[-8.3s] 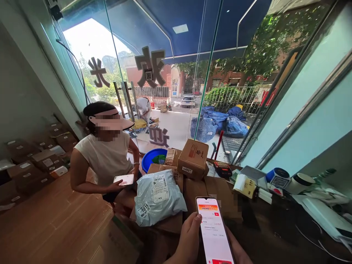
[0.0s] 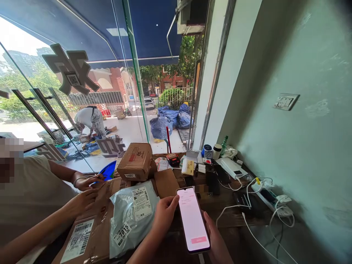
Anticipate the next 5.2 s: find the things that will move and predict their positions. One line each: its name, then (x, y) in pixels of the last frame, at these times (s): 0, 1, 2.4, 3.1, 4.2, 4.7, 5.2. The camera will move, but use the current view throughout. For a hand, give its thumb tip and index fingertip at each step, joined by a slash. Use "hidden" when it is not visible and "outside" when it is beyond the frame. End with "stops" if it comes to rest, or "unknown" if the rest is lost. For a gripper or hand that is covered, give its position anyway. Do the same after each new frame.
smartphone with lit screen: (193, 219) (189, 213) (186, 215) (169, 218) (103, 238) (105, 239) (113, 235)
left hand: (179, 194)/(181, 206) (176, 200)/(185, 202) (171, 188)/(177, 203) (150, 200)/(157, 210) unknown
right hand: (204, 210)/(191, 208) (194, 234)/(191, 205) (192, 215)/(186, 204) (175, 205)/(168, 211) (99, 215)/(92, 238) (92, 214)/(85, 238) (108, 214)/(103, 225)

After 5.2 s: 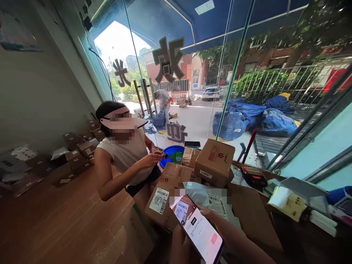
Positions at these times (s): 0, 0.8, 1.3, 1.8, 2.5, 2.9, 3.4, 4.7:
smartphone with lit screen: (197, 229) (236, 244) (254, 259) outside outside outside outside outside
left hand: (185, 215)/(191, 216) (210, 206)/(217, 218) (246, 218)/(245, 232) outside outside/(246, 240) outside/(254, 249) outside/(259, 249) outside/(267, 256)
right hand: (199, 209)/(188, 211) (244, 234)/(226, 222) (266, 252)/(246, 239) outside outside outside/(271, 263) outside/(273, 261) outside/(271, 257)

